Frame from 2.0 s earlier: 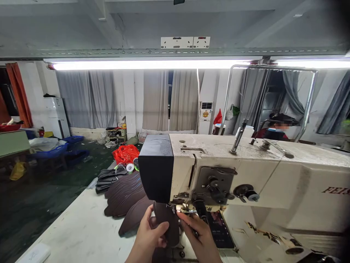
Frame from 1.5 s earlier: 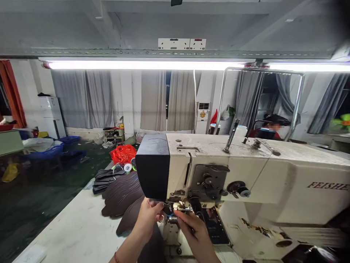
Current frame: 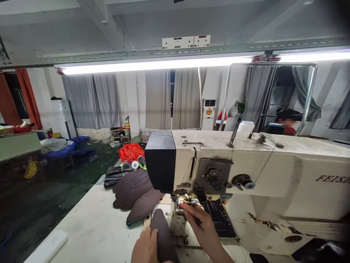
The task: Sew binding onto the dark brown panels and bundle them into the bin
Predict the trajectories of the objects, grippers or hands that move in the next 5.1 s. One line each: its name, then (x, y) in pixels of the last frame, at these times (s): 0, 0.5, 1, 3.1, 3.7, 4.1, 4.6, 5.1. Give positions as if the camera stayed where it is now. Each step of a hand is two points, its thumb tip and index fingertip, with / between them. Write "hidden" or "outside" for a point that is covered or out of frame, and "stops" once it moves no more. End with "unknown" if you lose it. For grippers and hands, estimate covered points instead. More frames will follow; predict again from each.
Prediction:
dark brown panel: (163, 237) (165, 242) (168, 248) (170, 219) (171, 215) (172, 212) (152, 206) (159, 225)

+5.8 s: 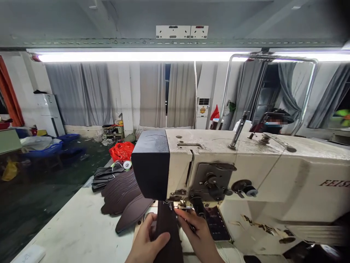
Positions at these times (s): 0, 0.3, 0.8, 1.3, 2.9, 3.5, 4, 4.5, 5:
dark brown panel: (168, 235) (164, 234) (160, 227) (162, 221) (135, 210) (132, 213) stops
dark brown panel: hidden hidden hidden hidden (153, 249) (158, 252) (162, 249) (163, 239) (166, 235)
left hand: (171, 231)/(166, 222) (170, 238)/(164, 221) (166, 225)/(161, 209) (169, 215)/(163, 206) (135, 202)/(137, 193) outside/(152, 235) (166, 219)/(162, 219) (169, 227)/(167, 216) (170, 253)/(168, 229)

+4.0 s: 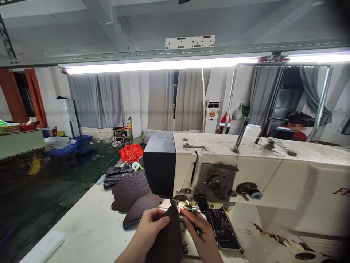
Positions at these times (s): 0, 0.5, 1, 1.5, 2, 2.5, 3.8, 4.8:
dark brown panel: (168, 237) (169, 229) (171, 227) (167, 222) (174, 225) (172, 217) (168, 230) (169, 229)
left hand: (172, 216)/(169, 217) (175, 223)/(173, 214) (175, 247)/(173, 227) (178, 218)/(174, 210) (177, 221)/(172, 211) (175, 225)/(171, 210) (173, 223)/(172, 217) (172, 234)/(170, 217)

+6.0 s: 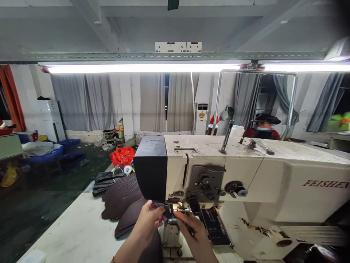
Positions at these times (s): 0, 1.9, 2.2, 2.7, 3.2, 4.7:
dark brown panel: (155, 237) (133, 216) stops
dark brown panel: hidden outside (155, 250) (162, 237) (160, 235) (168, 232)
small dark thread snips: (191, 231) outside (192, 249) (190, 236) (191, 233) (191, 231)
left hand: (167, 207)/(161, 206) (151, 252)/(143, 230) (156, 234)/(155, 224) (162, 232)/(160, 221) (159, 256)/(159, 222) (169, 220)/(164, 211)
right hand: (179, 221)/(173, 215) outside (182, 240)/(174, 222) (181, 230)/(174, 213) (183, 228)/(174, 214) (181, 224)/(174, 213)

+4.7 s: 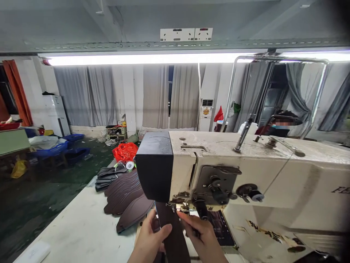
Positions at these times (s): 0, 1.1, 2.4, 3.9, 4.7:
dark brown panel: (172, 232) (144, 219) (166, 235) (153, 242) hidden
left hand: (173, 221)/(167, 210) (173, 222)/(168, 230) (166, 241)/(159, 219) (169, 206)/(166, 202) unknown

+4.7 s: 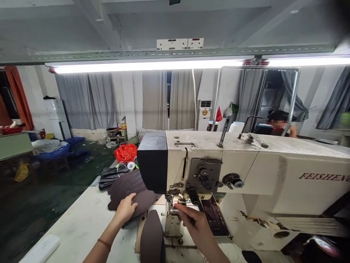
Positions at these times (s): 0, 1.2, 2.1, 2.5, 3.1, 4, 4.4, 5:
dark brown panel: (153, 237) (165, 225) (164, 226) (162, 223) (163, 217) (165, 209) (145, 207) (154, 227)

